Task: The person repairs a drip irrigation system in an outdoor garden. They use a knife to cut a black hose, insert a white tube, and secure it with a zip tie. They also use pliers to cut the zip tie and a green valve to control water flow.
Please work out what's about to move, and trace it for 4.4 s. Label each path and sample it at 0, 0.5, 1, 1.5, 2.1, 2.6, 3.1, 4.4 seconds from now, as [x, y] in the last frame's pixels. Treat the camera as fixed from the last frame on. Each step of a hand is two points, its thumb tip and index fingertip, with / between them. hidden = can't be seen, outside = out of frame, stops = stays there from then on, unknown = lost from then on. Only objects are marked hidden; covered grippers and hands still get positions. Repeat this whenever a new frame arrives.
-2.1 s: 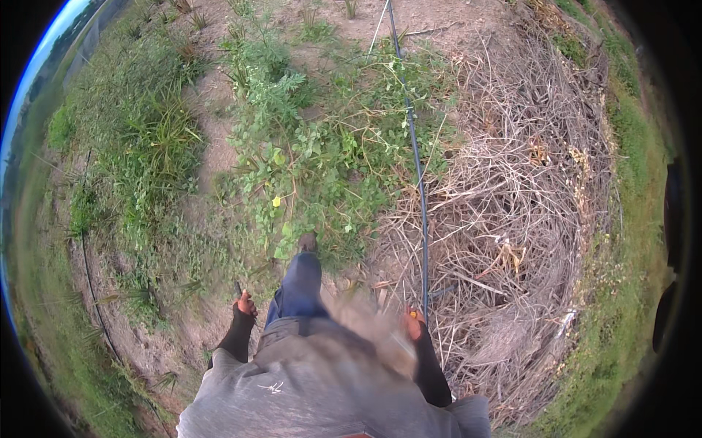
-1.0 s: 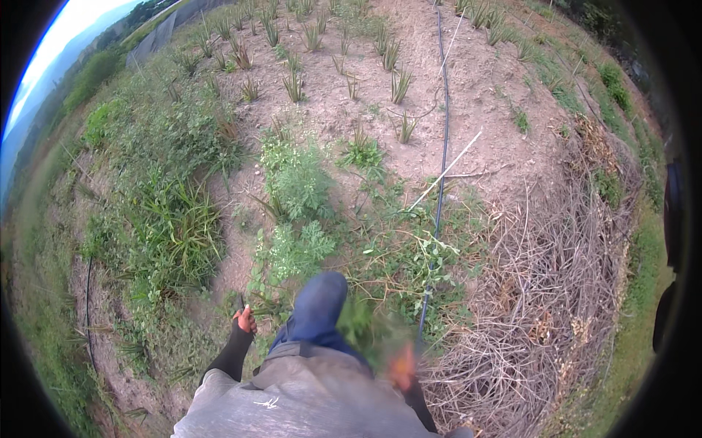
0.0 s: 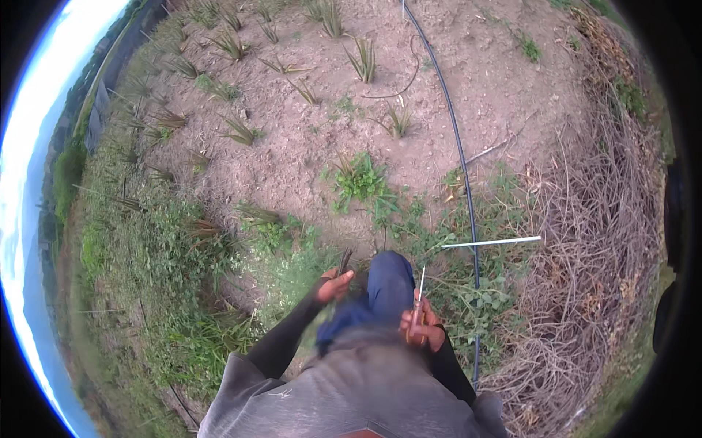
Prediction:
bundle of black zip ties: [343, 264] [429, 168] [495, 137] [483, 158] [440, 216] [441, 213] stops
orange and black pliers: [415, 326] [439, 196] [487, 174] [453, 180] [425, 222] [432, 223] [439, 224] [439, 224]
red-handled thin knife: [420, 297] [445, 183] [493, 174] [458, 186] [431, 226] [414, 229] [447, 237] [471, 250]
thick black irrigation hose: [474, 235] [474, 235] [474, 235] [474, 235] [474, 235] [474, 235] [474, 254] [469, 259]
left hand: [349, 274]/[350, 282] [434, 175]/[433, 180] [494, 137]/[488, 143] [483, 160]/[474, 158] [434, 216]/[434, 210] [432, 221]/[430, 223] [473, 250]/[473, 249] [468, 256]/[462, 256]
right hand: [413, 330]/[416, 292] [435, 199]/[435, 191] [483, 170]/[487, 173] [459, 185]/[459, 186] [430, 221]/[430, 223] [416, 233]/[421, 233] [442, 230]/[445, 238] [470, 248]/[469, 254]

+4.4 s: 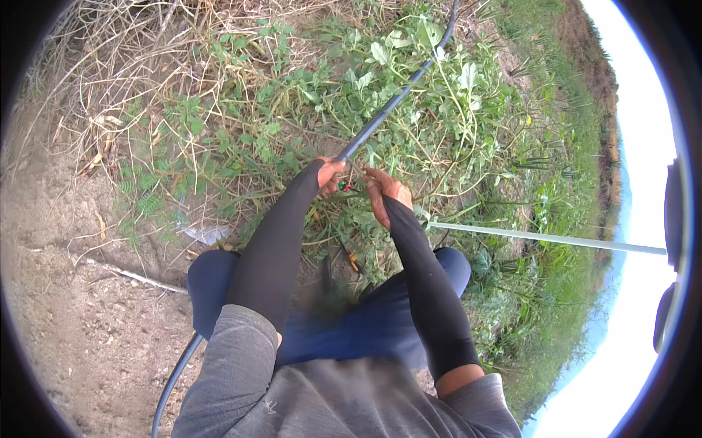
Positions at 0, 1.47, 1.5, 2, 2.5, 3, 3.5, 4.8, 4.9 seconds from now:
thick black irrigation hose: [346, 154] [344, 165] [343, 165] [344, 165] [341, 164] [339, 167] [336, 167] [327, 172] [325, 172]
left hand: [342, 160]/[340, 166] [349, 180]/[340, 177] [348, 180]/[340, 176] [353, 180]/[343, 183] [349, 179]/[340, 181] [348, 178]/[339, 175] [346, 179]/[339, 175] [336, 176]/[335, 179] [335, 177]/[333, 180]

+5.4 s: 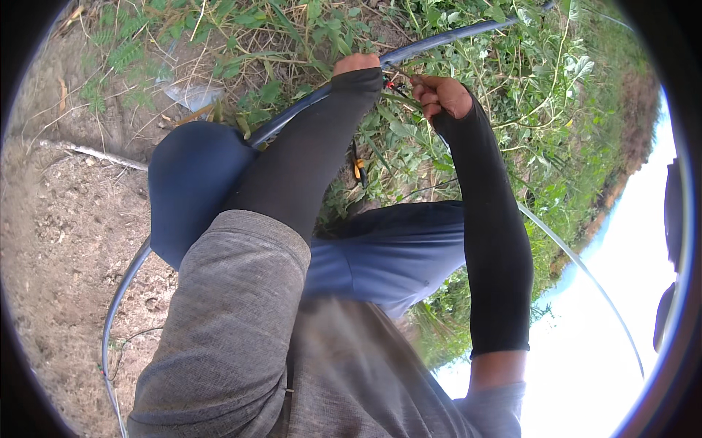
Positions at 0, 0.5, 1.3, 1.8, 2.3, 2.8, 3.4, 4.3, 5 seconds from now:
red-handled thin knife: [407, 76] [416, 81] [423, 87] [401, 72] [402, 74] [443, 108] [416, 200] hidden [409, 216]
thick black irrigation hose: [388, 58] [380, 56] [382, 57] [378, 55] [373, 55] [377, 59] [391, 49] [350, 61] [350, 61]
thin black tube with green and red sprinkler valve: [407, 97] [407, 97] [407, 97] [407, 97] [407, 97] [407, 97] [407, 97] [512, 228] [530, 298]
left hand: [373, 66]/[370, 69] [370, 68]/[360, 67] [371, 69]/[361, 67] [365, 66]/[360, 68] [359, 65]/[356, 67] [368, 71]/[354, 68] [379, 60]/[381, 45] [350, 93]/[350, 88] [427, 119]/[425, 93]
right hand: [421, 76]/[410, 83] [413, 91]/[406, 90] [414, 93]/[409, 81] [400, 82]/[395, 82] [404, 73]/[396, 78] [408, 97]/[397, 102] [407, 195]/[396, 183] [523, 231]/[524, 220] [549, 298]/[553, 276]

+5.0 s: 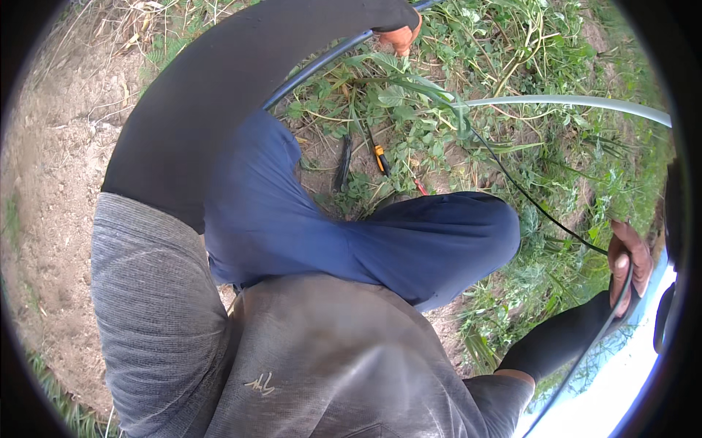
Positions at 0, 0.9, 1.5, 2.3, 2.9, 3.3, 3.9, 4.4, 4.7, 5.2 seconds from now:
orange and black pliers: [377, 152] [373, 151] [384, 137] [391, 101] [393, 94] [408, 84] [406, 56] [390, 56] [361, 56] [373, 61]
thick black irrigation hose: [335, 53] [335, 53] [335, 53] [335, 53] [335, 53] [335, 53] [335, 53] [335, 53] [361, 26] [367, 31]
thin black tube with green and red sprinkler valve: [587, 243] [421, 60] [416, 49] [423, 43] [422, 51] [417, 56] [455, 16] [449, 21] [422, 35] [417, 30]
left hand: [404, 69]/[404, 53] outside/[442, 2] outside outside outside/[437, 24] outside/[425, 13] [409, 2]/[415, 11] outside/[364, 5] [343, 38]/[343, 36] [366, 45]/[362, 45]
right hand: [620, 260]/[618, 225] [389, 158]/[393, 155] [391, 151]/[390, 144] [407, 153]/[387, 108] [402, 137]/[397, 115] [404, 117]/[406, 102] [393, 85]/[402, 53] [378, 84]/[384, 70] [343, 74]/[350, 68] [363, 81]/[386, 75]

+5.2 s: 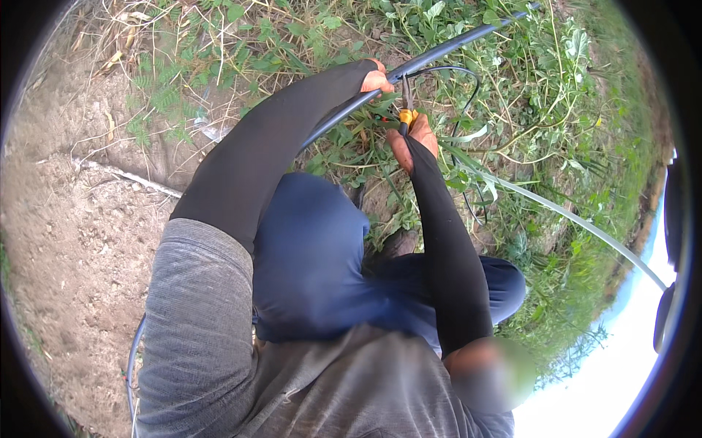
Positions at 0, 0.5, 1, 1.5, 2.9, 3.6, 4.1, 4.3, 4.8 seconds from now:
orange and black pliers: [407, 115] [416, 112] [420, 114] [420, 115] [411, 118] [375, 206] stops
thick black irrigation hose: [397, 73] [397, 72] [402, 72] [397, 75] [395, 81] [455, 56] [400, 83] stops
thin black tube with green and red sprinkler valve: [467, 105] [476, 92] [476, 92] [478, 89] [469, 98] [451, 159] [484, 183] [490, 187] [613, 226]
left hand: [395, 89]/[388, 85] [403, 86]/[398, 93] [428, 85]/[408, 97] [420, 84]/[401, 97] [406, 111]/[401, 98] [447, 97]/[441, 84] [544, 5]/[538, 3] outside [522, 14]/[512, 1]
right hand: [393, 132]/[414, 126] [407, 129]/[429, 118] [418, 131]/[433, 113] [422, 133]/[435, 118] [410, 139]/[424, 113] [430, 232]/[432, 231] [472, 200]/[474, 172] [463, 187]/[463, 164] [654, 243]/[652, 226]

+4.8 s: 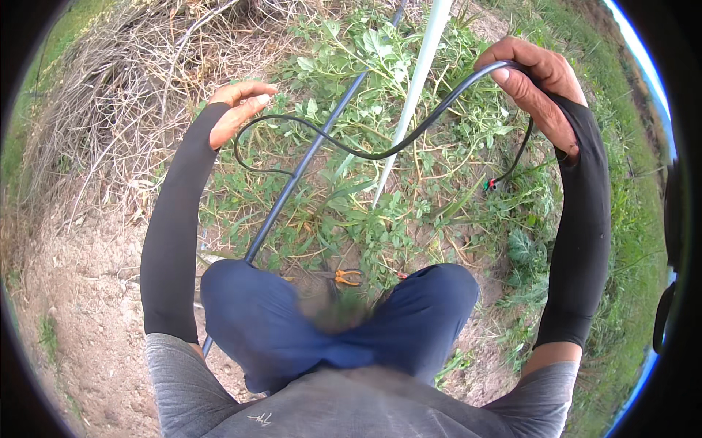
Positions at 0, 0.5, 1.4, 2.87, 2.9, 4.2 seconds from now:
thin black tube with green and red sprinkler valve: [417, 134] [435, 85] [398, 164] hidden hidden hidden
left hand: [266, 99]/[274, 90] [413, 28]/[438, 58] [419, 100]/[443, 101] unknown
right hand: [495, 74]/[485, 70] outside [494, 8]/outside unknown

